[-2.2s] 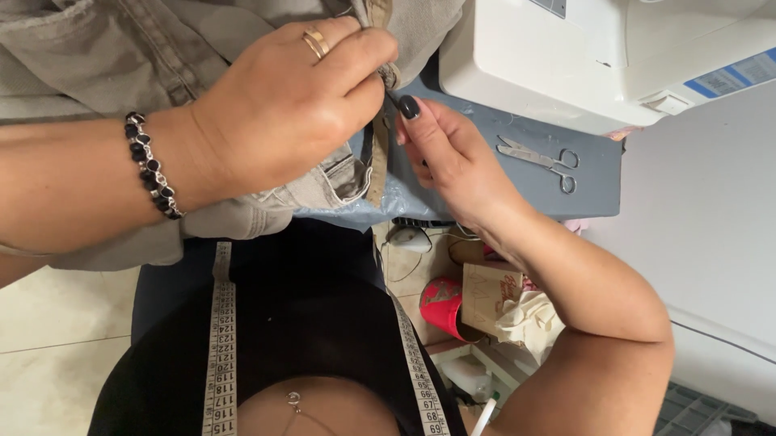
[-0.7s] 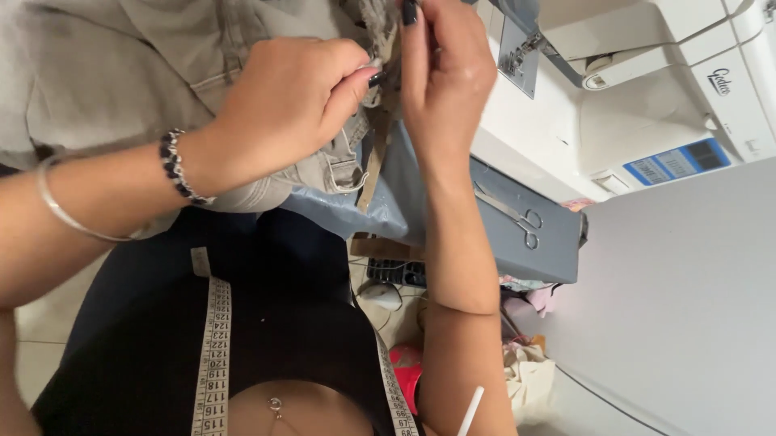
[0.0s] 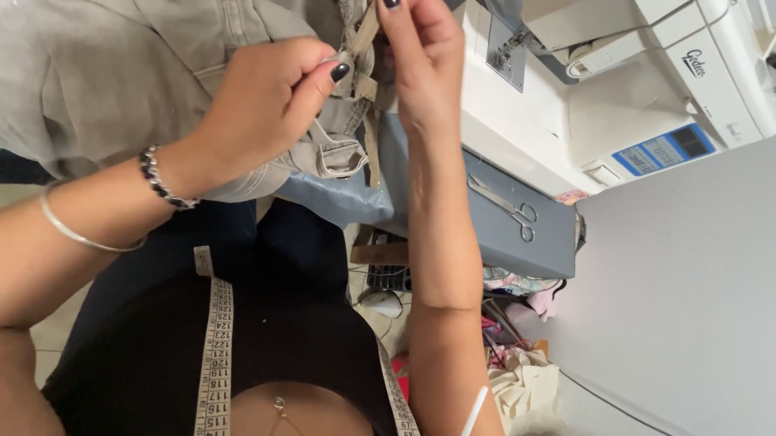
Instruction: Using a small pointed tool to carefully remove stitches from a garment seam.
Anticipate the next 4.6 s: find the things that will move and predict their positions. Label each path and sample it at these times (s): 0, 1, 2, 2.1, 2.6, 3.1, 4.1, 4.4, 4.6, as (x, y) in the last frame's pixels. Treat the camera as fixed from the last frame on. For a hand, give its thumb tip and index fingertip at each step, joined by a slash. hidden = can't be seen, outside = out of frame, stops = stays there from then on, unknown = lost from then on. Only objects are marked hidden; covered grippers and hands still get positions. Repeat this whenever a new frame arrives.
khaki trousers with zipper: (212, 73) (218, 97) (229, 104) (230, 105) (238, 82) (237, 97) (229, 107) stops
blue-handled thread snips: hidden hidden hidden hidden hidden (429, 143) (386, 105) (389, 115) (389, 109)
left hand: (335, 62)/(296, 94) (339, 72)/(328, 69) (345, 80)/(348, 91) (346, 82)/(346, 92) (356, 77)/(345, 86) (343, 75)/(344, 88) (343, 85)/(342, 97) stops
right hand: (387, 1)/(386, 10) (365, 57)/(368, 63) (369, 63)/(363, 55) (368, 63)/(365, 56) (387, 64)/(405, 50) (439, 163)/(441, 141) (396, 100)/(376, 122) (392, 96)/(372, 138) (395, 85)/(378, 136)

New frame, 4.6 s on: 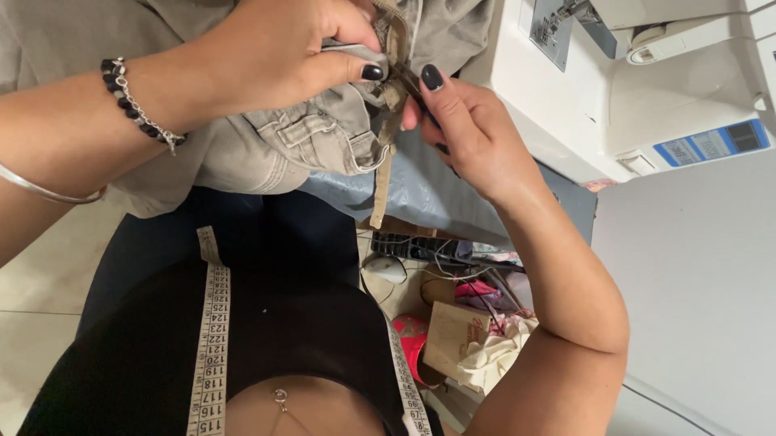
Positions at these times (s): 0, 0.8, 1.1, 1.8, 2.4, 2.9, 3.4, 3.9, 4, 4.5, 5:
khaki trousers with zipper: (236, 91) (241, 73) (248, 68) (233, 55) (228, 59) (227, 79) (185, 115) (234, 105) (229, 94) (227, 109) (229, 118)
blue-handled thread snips: (421, 99) (408, 94) (411, 91) (408, 92) (476, 105) (468, 35) hidden hidden hidden (437, 82) (441, 111)
left hand: (366, 66)/(363, 80) (353, 69)/(328, 85) (358, 71)/(330, 84) (370, 56)/(323, 74) (371, 66)/(357, 67) (377, 59)/(348, 97) (363, 93)/(343, 107) (367, 42)/(313, 58) (326, 36)/(318, 44) (392, 49)/(377, 57) (383, 87)/(355, 53)
right hand: (431, 74)/(405, 129) (411, 85)/(420, 126) (412, 85)/(416, 126) (409, 77)/(404, 120) (427, 103)/(444, 98) (442, 14)/(432, 22) unknown

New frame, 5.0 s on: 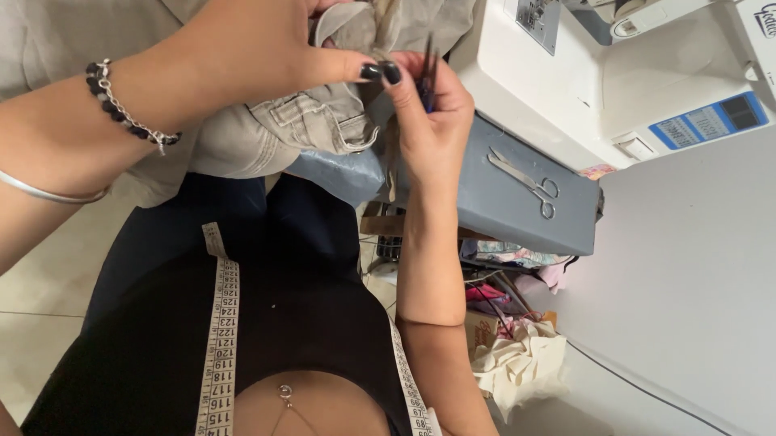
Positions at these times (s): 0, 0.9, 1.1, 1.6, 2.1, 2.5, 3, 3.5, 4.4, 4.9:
khaki trousers with zipper: (224, 85) (235, 103) (237, 94) (228, 98) (226, 96) (238, 101) (249, 113) (266, 106) (249, 60) (252, 57)
blue-handled thread snips: (428, 79) (439, 91) (471, 93) (317, 155) (400, 93) (487, 118) (475, 106) (464, 95) (422, 129) (417, 120)
left hand: (371, 56)/(344, 23) (347, 60)/(291, 70) (357, 45)/(324, 70) (347, 66)/(342, 65) (343, 68)/(333, 46) (342, 62)/(304, 82) (374, 72)/(330, 88) (384, 68)/(380, 103) (389, 87)/(377, 117) (392, 91)/(382, 114)
right hand: (390, 72)/(390, 62) (406, 79)/(402, 70) (433, 72)/(437, 72) (312, 126)/(303, 99) (361, 81)/(385, 79) (455, 105)/(454, 85) (415, 119)/(418, 88) (426, 77)/(431, 81) (426, 133)/(405, 137) (422, 126)/(404, 143)

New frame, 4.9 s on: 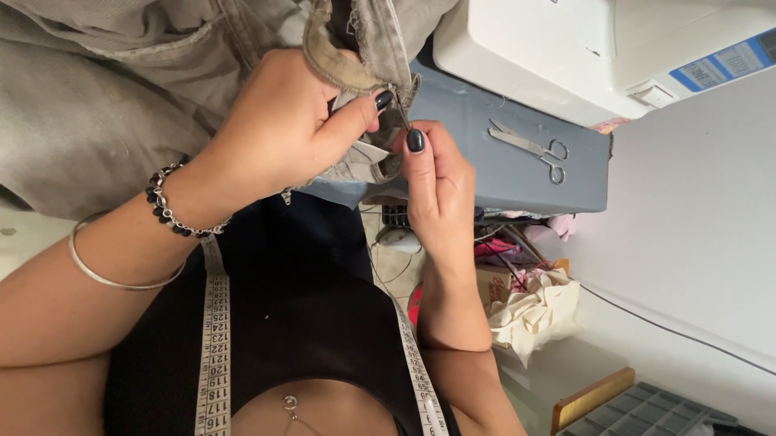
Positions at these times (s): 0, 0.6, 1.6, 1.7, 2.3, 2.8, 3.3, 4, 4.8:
khaki trousers with zipper: (206, 91) (207, 88) (219, 103) (212, 104) (201, 104) (188, 96) (183, 103) (182, 101) (196, 98)
blue-handled thread snips: (409, 128) (408, 120) (454, 71) (456, 67) (455, 65) (445, 56) (452, 82) (461, 63) (470, 82)
left hand: (376, 100)/(368, 125) (366, 108)/(368, 121) (383, 86)/(353, 95) (378, 80)/(311, 105) (399, 89)/(416, 70) (373, 85)/(397, 91) (378, 83)/(390, 70) (392, 87)/(340, 99) (413, 97)/(364, 97)
right hand: (416, 139)/(397, 153) (413, 125)/(407, 158) (430, 59)/(419, 55) (424, 63)/(414, 53) (410, 73)/(410, 59) (410, 60)/(406, 52) (409, 75)/(416, 58) (427, 59)/(413, 40) (428, 77)/(425, 61)

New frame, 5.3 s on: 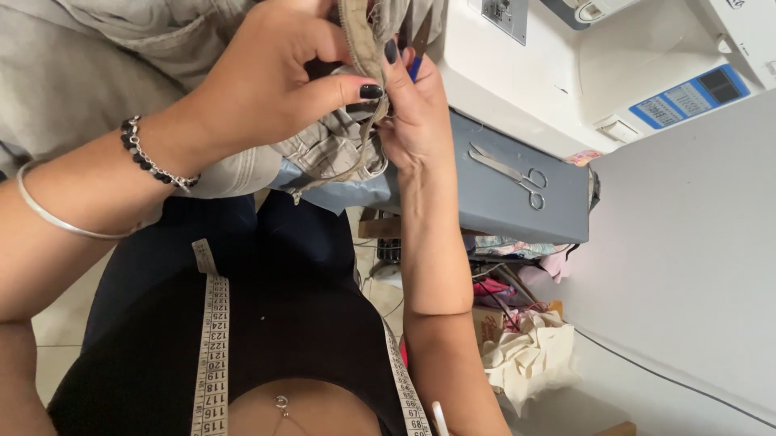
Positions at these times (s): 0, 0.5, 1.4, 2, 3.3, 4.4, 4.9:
khaki trousers with zipper: (200, 67) (204, 59) (218, 61) (232, 68) (220, 73) (182, 108) (185, 100)
blue-handled thread snips: (418, 58) (447, 94) (392, 122) (391, 123) (424, 92) outside (433, 20)
left hand: (372, 80)/(347, 94) (377, 80)/(324, 93) (372, 84)/(364, 94) (369, 75)/(361, 100) (375, 91)/(370, 81) (382, 133)/(371, 140) (319, 140)/(269, 171)
right hand: (383, 55)/(372, 43) (442, 83)/(414, 70) (400, 122)/(378, 141) (396, 120)/(399, 156) (389, 73)/(392, 41) outside/(409, 9) outside

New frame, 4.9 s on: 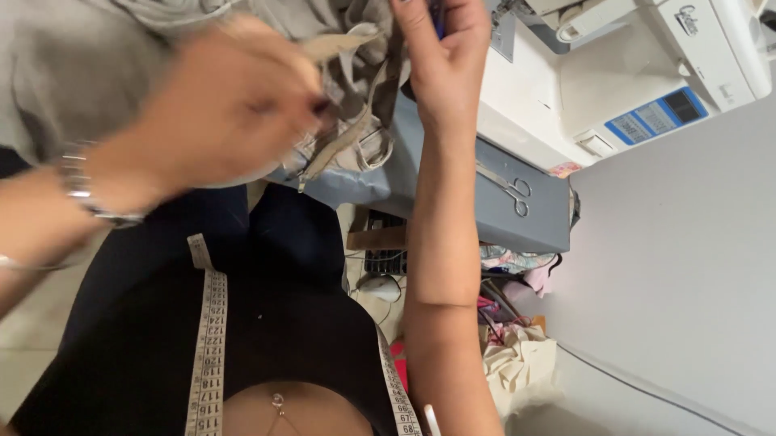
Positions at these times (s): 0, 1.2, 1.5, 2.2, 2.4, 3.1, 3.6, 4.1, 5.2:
khaki trousers with zipper: (212, 67) (209, 69) (213, 70) (213, 76) (213, 78) (216, 77) (228, 77) (228, 80) (270, 88)
blue-handled thread snips: (438, 17) (410, 42) (410, 44) (392, 113) (387, 108) (391, 106) (395, 103) (441, 104) (432, 62)
left hand: (332, 112)/(281, 141) (362, 64)/(359, 68) (367, 64)/(358, 71) (362, 69)/(358, 61) (360, 81)/(363, 60) (361, 80)/(363, 75) (360, 71)/(368, 72) (371, 96)/(367, 79) (337, 53)/(305, 46)
right hand: outside (387, 36)/(387, 51) (386, 42)/(390, 59) (395, 109)/(375, 110) (394, 107)/(374, 123) (397, 103)/(385, 128) (400, 104)/(407, 138) (411, 98)/(414, 89) (410, 54)/(411, 42)

